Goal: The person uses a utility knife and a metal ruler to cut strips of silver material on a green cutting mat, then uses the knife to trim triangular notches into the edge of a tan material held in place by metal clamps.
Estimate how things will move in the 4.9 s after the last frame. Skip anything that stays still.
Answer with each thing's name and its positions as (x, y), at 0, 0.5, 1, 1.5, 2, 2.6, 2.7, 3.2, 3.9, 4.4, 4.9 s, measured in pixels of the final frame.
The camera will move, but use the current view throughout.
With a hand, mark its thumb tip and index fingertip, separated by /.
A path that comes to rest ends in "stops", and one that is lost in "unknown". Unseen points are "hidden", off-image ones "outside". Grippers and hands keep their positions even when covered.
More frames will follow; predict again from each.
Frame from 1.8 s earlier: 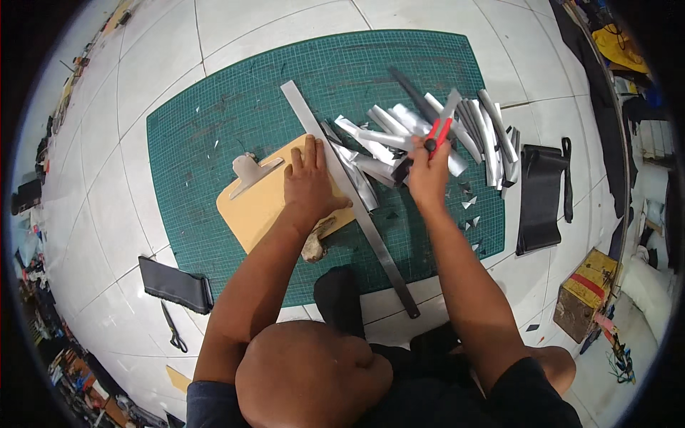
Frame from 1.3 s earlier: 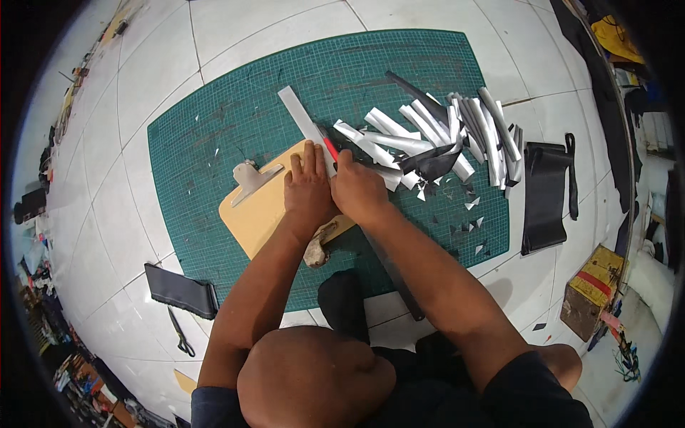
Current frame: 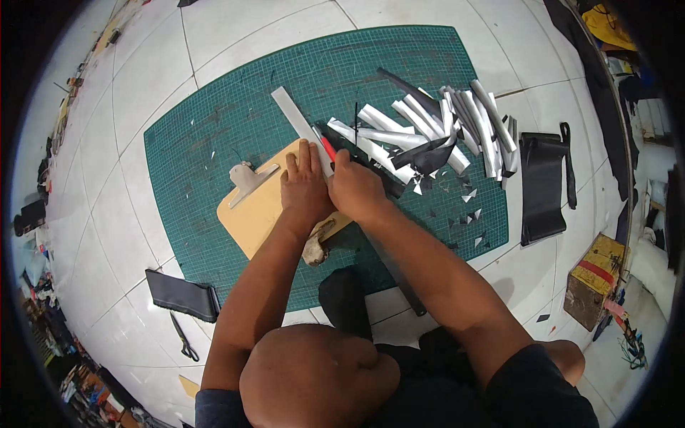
red utility knife: (327, 148) (353, 183) (405, 187) (353, 156) (386, 148) (383, 211) (383, 224) (451, 213) (428, 230) (392, 261) (418, 226)
long metal ruler: (336, 186) (346, 194) (352, 205) (347, 201) (349, 202) (351, 199) (350, 197) (420, 179) (389, 194) (357, 217) (385, 195)
tan template with layered material: (271, 207) (273, 206) (273, 204) (273, 202) (272, 202) (276, 203) (279, 204) (295, 202) (282, 220) (272, 216) (275, 215)
shiny metal clamp: (247, 180) (247, 180) (247, 180) (247, 180) (247, 180) (247, 180) (247, 180) (247, 177) (268, 171) stops
bunch of silver and black offcut strips: (407, 137) (407, 137) (407, 137) (408, 138) (457, 132) stops
left hand: (334, 188)/(310, 140) (342, 202)/(310, 142) (343, 201)/(311, 139) (340, 203)/(307, 142) (340, 205)/(307, 143) (342, 203)/(312, 145) (329, 194)/(298, 146) (259, 180)/(231, 160) (265, 180)/(263, 145) (320, 213)/(306, 188) (273, 216)/(254, 199)
right hand: (334, 173)/(343, 163) (365, 203)/(366, 194) (398, 216)/(409, 202) (353, 178)/(365, 162) (372, 171)/(395, 158) (368, 231)/(392, 215) (370, 237)/(391, 224) (434, 224)/(445, 215) (407, 239)/(419, 229) (377, 269)/(389, 256) (408, 235)/(419, 220)

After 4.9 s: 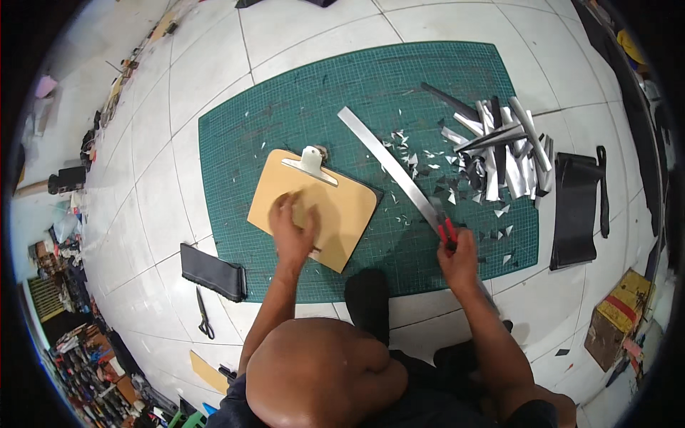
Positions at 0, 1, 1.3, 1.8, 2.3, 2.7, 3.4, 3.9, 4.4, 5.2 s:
red utility knife: (446, 231) (433, 188) hidden hidden hidden (444, 204) stops
tan template with layered material: (312, 209) (315, 211) (321, 210) stops
shiny metal clamp: (310, 165) (310, 165) (310, 165) (341, 173) (355, 183) (355, 183) (403, 133) stops
tarnished metal clamp: (344, 241) (344, 241) (290, 242) (282, 226) stops
left hand: (311, 209)/(295, 191) (258, 221)/(257, 228) (298, 261)/(293, 262) (305, 250)/(295, 244) (303, 254)/(296, 248) (303, 253)/(295, 247) (304, 256)/(295, 250) (302, 255)/(293, 249) (301, 254)/(293, 248) (273, 221)/(273, 227)
right hand: (439, 245)/(450, 231) (433, 191)/(449, 174) (332, 147)/(337, 124) (351, 159)/(366, 163) (361, 175)/(376, 173) (359, 174)/(374, 173) (389, 191)/(408, 178) (364, 232)/(377, 213) (362, 227)/(373, 215) (368, 221)/(375, 217)

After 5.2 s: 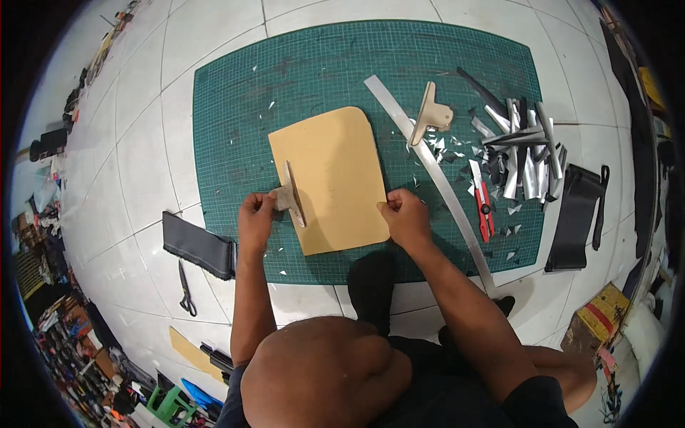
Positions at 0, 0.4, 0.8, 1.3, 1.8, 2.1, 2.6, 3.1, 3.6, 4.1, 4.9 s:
shiny metal clamp: (430, 113) (430, 113) (430, 113) (430, 113) (430, 113) (430, 113) (430, 113) (430, 113) (427, 114) (418, 171) (373, 170)
tarnished metal clamp: (288, 197) (287, 196) (251, 205) stops
left hand: (273, 190)/(272, 196) (272, 194)/(265, 195) (239, 210)/(231, 207) (293, 232)/(283, 223) (304, 242)/(296, 225) (305, 242)/(296, 225) (305, 241)/(289, 222) (364, 213)/(360, 176) (372, 214)/(362, 176) (373, 214)/(363, 177) (368, 216)/(351, 179)
right hand: (380, 200)/(387, 196) (381, 200)/(387, 197) (381, 200)/(387, 198) (387, 221)/(398, 194) (388, 224)/(399, 193) (390, 223)/(397, 191) (401, 214)/(408, 185) (442, 165)/(452, 151) (437, 106)/(450, 107) (428, 167)/(438, 159) (383, 155)/(395, 155)

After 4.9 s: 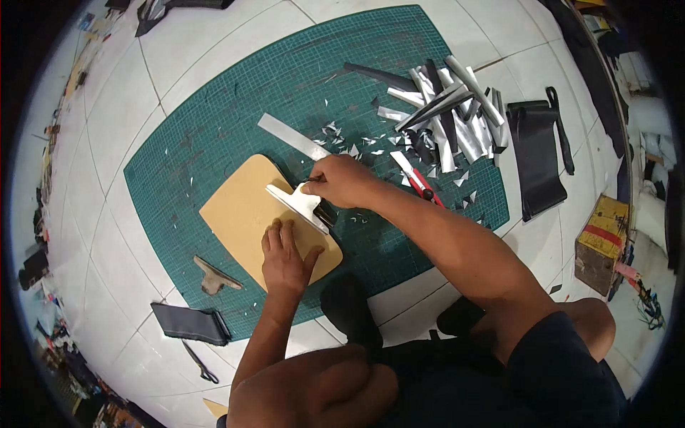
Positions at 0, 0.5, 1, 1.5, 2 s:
shiny metal clamp: (302, 204) (287, 192) (286, 187) (280, 186) (270, 126)
right hand: (304, 187)/(318, 180) (292, 175)/(305, 178) (288, 176)/(306, 179) (286, 181)/(301, 173) (283, 121)/(294, 120)

